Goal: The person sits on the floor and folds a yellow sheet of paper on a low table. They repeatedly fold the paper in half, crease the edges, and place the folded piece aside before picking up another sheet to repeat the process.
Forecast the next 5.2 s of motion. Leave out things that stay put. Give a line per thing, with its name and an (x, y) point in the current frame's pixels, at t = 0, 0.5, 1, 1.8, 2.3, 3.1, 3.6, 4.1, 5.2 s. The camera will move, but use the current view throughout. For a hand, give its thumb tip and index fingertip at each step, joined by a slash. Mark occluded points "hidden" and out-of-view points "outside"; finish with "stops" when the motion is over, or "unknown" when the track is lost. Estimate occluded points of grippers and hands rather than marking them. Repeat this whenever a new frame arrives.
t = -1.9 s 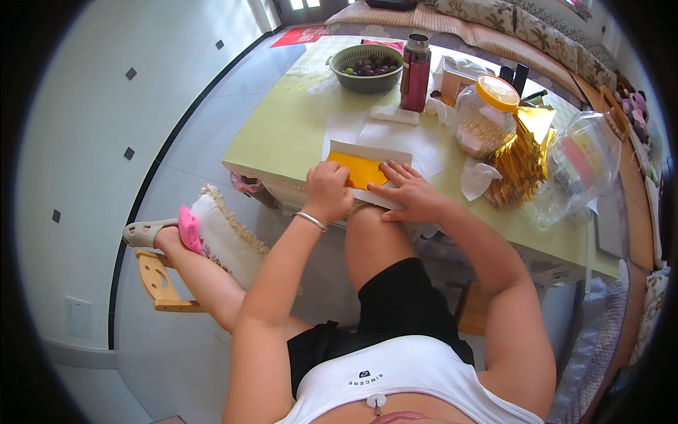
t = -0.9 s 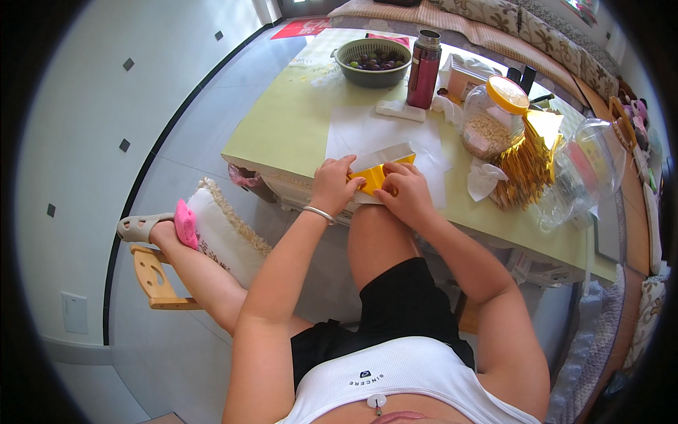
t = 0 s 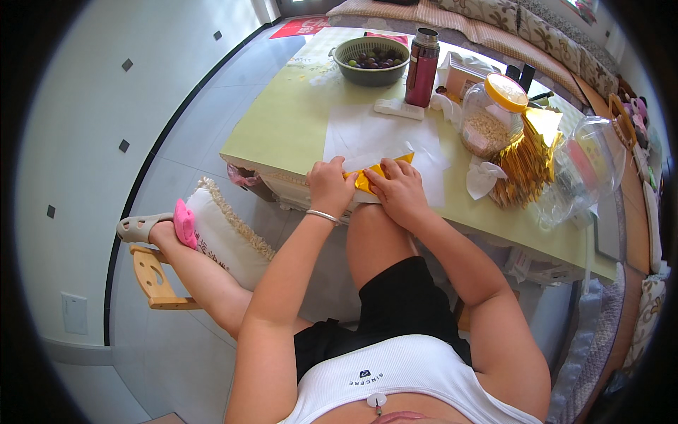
gold foil paper sheet: (369, 177) (366, 178) (378, 179) (380, 181) (379, 181) (366, 179) (318, 224) (302, 260) (301, 269)
left hand: (353, 176)/(343, 160) (350, 199)/(357, 182) (361, 169)/(355, 149) (363, 197)/(379, 177) (354, 204)/(369, 183) (329, 198)/(328, 193) (283, 249)/(282, 249) (279, 283)/(275, 277) (279, 289)/(278, 285)
right hand: (376, 187)/(368, 172) (375, 189)/(367, 172) (394, 162)/(373, 132) (390, 185)/(383, 158) (396, 194)/(384, 159) (401, 183)/(399, 170) (358, 220)/(358, 216) (334, 255)/(327, 247) (330, 268)/(325, 264)

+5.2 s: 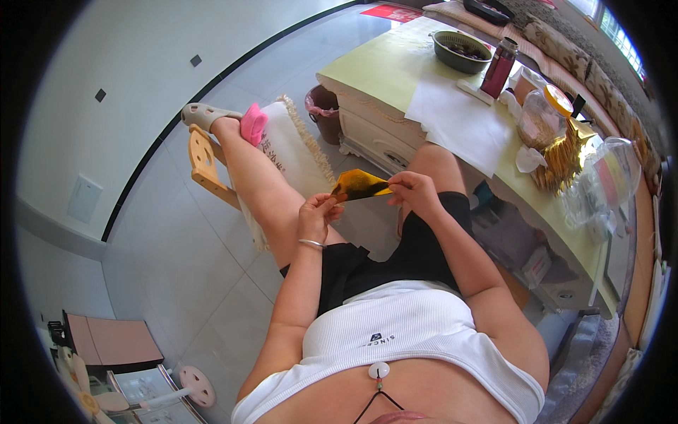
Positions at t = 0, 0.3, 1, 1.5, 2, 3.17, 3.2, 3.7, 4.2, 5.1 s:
gold foil paper sheet: (359, 185) (361, 182) (368, 180) (444, 150) (583, 113) (581, 126) (581, 126) (581, 126) hidden hidden
left hand: (331, 198)/(331, 195) (332, 196)/(334, 192) (342, 197)/(344, 196) (369, 197)/(372, 194) (352, 205)/(356, 205) (383, 164)/(384, 161) (384, 164)/(385, 161) (432, 140)/(435, 120) (431, 118)/(425, 119) (459, 142)/(456, 116)
right hand: (391, 186)/(387, 182) (391, 182)/(388, 177) (399, 175)/(397, 173) (473, 141)/(472, 135) (603, 99)/(603, 99) (471, 183)/(473, 147) (471, 180)/(474, 148) (483, 163)/(480, 151) (485, 131)/(489, 134) (482, 127)/(488, 132)

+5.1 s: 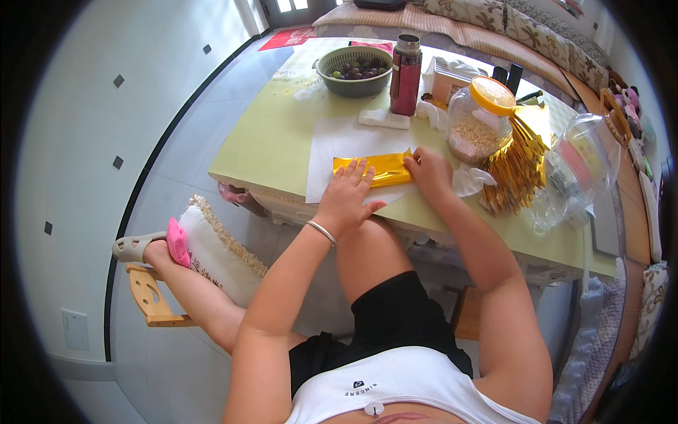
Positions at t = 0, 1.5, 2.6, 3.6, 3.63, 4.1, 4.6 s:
left hand: (380, 201)/(368, 166) (357, 221)/(343, 181) (336, 166)/(332, 168) (340, 184)/(329, 185) (340, 184)/(329, 184) (339, 187)/(330, 188) (352, 190)/(378, 182)
right hand: (405, 159)/(415, 161) (406, 207)/(411, 172) (411, 155)/(409, 159) (420, 175)/(421, 178) (421, 176)/(422, 178) (419, 176)/(422, 180) (416, 178)/(420, 173)

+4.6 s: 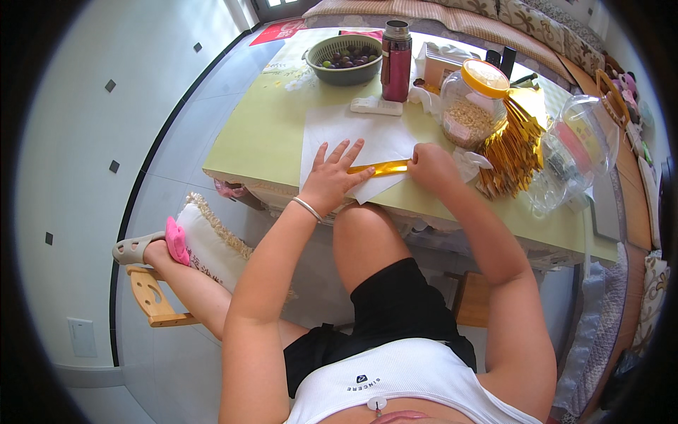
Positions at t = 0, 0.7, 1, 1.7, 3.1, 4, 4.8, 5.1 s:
gold foil paper sheet: (374, 169) (360, 169) (369, 171) (376, 188) (375, 171) (369, 166) stops
left hand: (347, 178)/(373, 170) (337, 180)/(342, 156) (367, 204)/(348, 170) (347, 170)/(353, 153) (347, 171)/(341, 174) (382, 200)/(370, 166) (388, 208)/(383, 169) (387, 210)/(378, 167)
right hand: (413, 164)/(416, 159) (380, 201)/(385, 162) (386, 197)/(394, 158) (421, 228)/(405, 181) (396, 157)/(405, 159) (389, 152)/(399, 150) (389, 159)/(394, 135) (370, 198)/(377, 155)

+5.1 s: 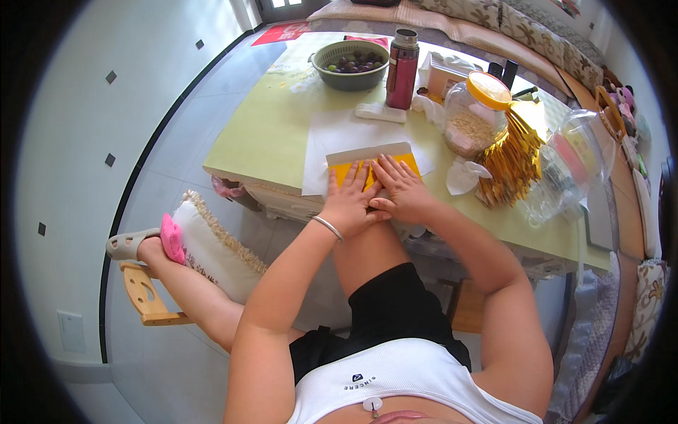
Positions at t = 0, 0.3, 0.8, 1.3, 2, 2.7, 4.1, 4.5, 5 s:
gold foil paper sheet: (372, 167) (373, 172) (365, 175) (361, 169) (356, 166) (358, 178) (362, 174) (361, 175) (376, 179)
left hand: (387, 215)/(379, 173) (360, 217)/(348, 175) (363, 201)/(367, 190) (368, 187)/(356, 189) (368, 185)/(358, 189) (329, 194)/(335, 186) (342, 174)/(338, 156) (344, 187)/(346, 182) (356, 172)/(349, 157)
right hand: (370, 202)/(378, 161) (393, 205)/(403, 164) (398, 210)/(397, 199) (386, 178)/(396, 178) (367, 224)/(378, 181) (382, 224)/(369, 196) (369, 189)/(365, 169) (369, 188)/(363, 167) (391, 158)/(372, 132)

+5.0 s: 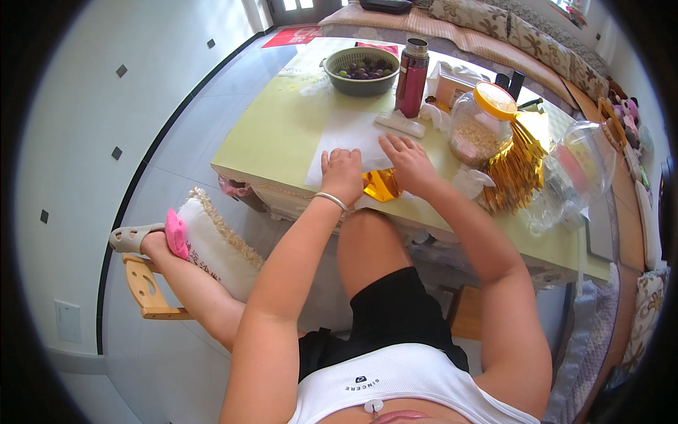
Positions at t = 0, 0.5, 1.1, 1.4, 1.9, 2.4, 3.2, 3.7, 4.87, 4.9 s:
gold foil paper sheet: (380, 184) (380, 186) (380, 186) (376, 199) (375, 200) (331, 234) (300, 275) (301, 274) (326, 273) (328, 273)
left hand: (361, 177)/(355, 162) (366, 187)/(369, 178) (377, 226)/(384, 194) (359, 218)/(359, 189) (335, 214)/(336, 211) (295, 259)/(293, 255) (271, 295)/(268, 288) (275, 295)/(274, 291) (306, 294)/(303, 288) (309, 295)/(306, 288)
right hand: (396, 165)/(378, 138) (392, 184)/(380, 166) (390, 201)/(391, 160) (396, 220)/(393, 176) (407, 208)/(409, 198) (369, 234)/(373, 226) (337, 270)/(329, 263) (336, 267)/(331, 267) (357, 256)/(353, 253) (361, 254)/(356, 252)

